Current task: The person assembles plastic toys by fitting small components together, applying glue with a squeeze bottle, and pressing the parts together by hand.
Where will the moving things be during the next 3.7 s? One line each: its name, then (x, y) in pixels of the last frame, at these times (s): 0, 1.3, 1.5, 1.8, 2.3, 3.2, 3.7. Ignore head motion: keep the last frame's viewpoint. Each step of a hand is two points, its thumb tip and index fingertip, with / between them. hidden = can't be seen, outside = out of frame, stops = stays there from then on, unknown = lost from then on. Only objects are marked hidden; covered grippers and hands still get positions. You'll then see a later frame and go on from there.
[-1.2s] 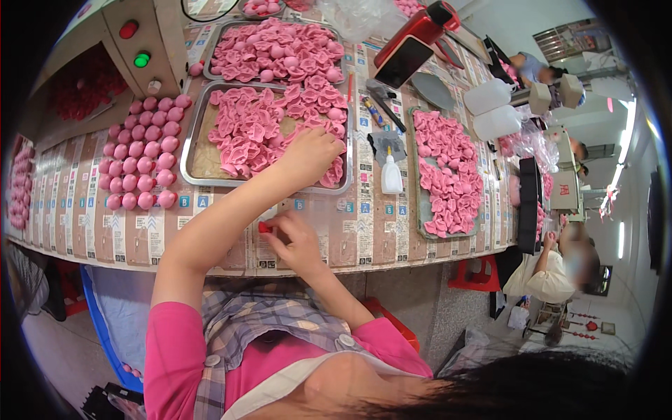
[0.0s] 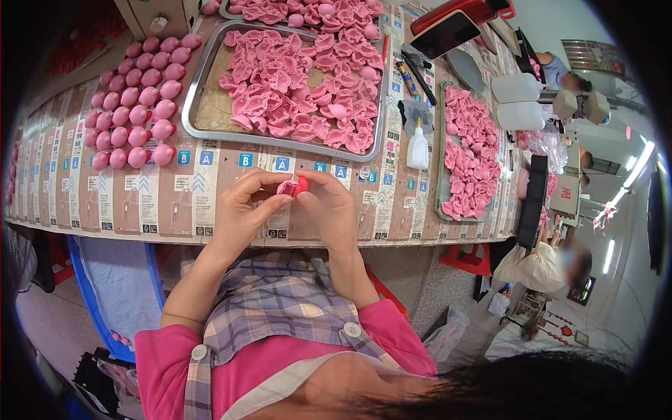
red plastic toy base: (301, 186) (307, 191) (298, 196) (280, 191) (292, 196) (296, 203) (294, 202)
pink plastic half shell: (287, 189) (296, 199) (292, 187) (281, 176) (297, 185) (303, 191) (302, 190)
white glue squeeze bottle: (418, 150) (418, 150) (418, 150) (421, 151) (433, 160) (351, 213) (349, 216)
left hand: (287, 198)/(289, 178) (290, 196)/(297, 204) (296, 199)/(302, 179) (289, 194)/(290, 160) (300, 206)/(303, 168) (305, 216)/(307, 180) (305, 214)/(307, 179)
right hand: (300, 194)/(300, 172) (303, 202)/(304, 189) (299, 202)/(308, 185) (413, 159)/(428, 155) (424, 159)/(430, 160) (326, 227)/(362, 194) (323, 225)/(358, 196)

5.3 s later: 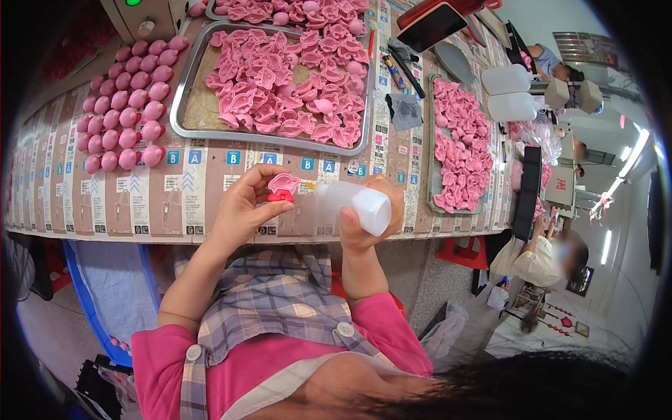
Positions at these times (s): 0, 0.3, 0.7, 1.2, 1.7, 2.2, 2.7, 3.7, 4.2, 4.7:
red plastic toy base: (279, 196) (278, 196) (272, 193) (263, 184) (272, 190) (268, 193) (277, 204) (278, 204) (276, 205) hidden
pink plastic half shell: (284, 184) (281, 183) (274, 180) (264, 171) (273, 178) (270, 180) (283, 192) (286, 196) stops
pink plastic half shell: hidden hidden hidden (440, 151) (359, 172) (319, 179) (316, 184) (293, 203) (292, 209) (280, 209)
white glue squeeze bottle: (354, 205) (344, 213) (421, 143) (413, 148) stops
left hand: (291, 206)/(286, 172) (288, 205)/(284, 171) (282, 204)/(280, 170) (269, 190)/(265, 159) (278, 198)/(273, 163) (275, 199)/(273, 166) (284, 215)/(287, 180) (290, 222)/(295, 183) (287, 213)/(298, 187) (268, 206)/(292, 172)
right hand: (333, 208)/(368, 186) (318, 219)/(353, 193) (419, 144)/(431, 146) (441, 151)/(450, 145) (375, 167)/(373, 157) (324, 188)/(340, 173) (316, 199)/(323, 178) (302, 214)/(302, 191) (295, 224)/(297, 183) (272, 226)/(282, 192)

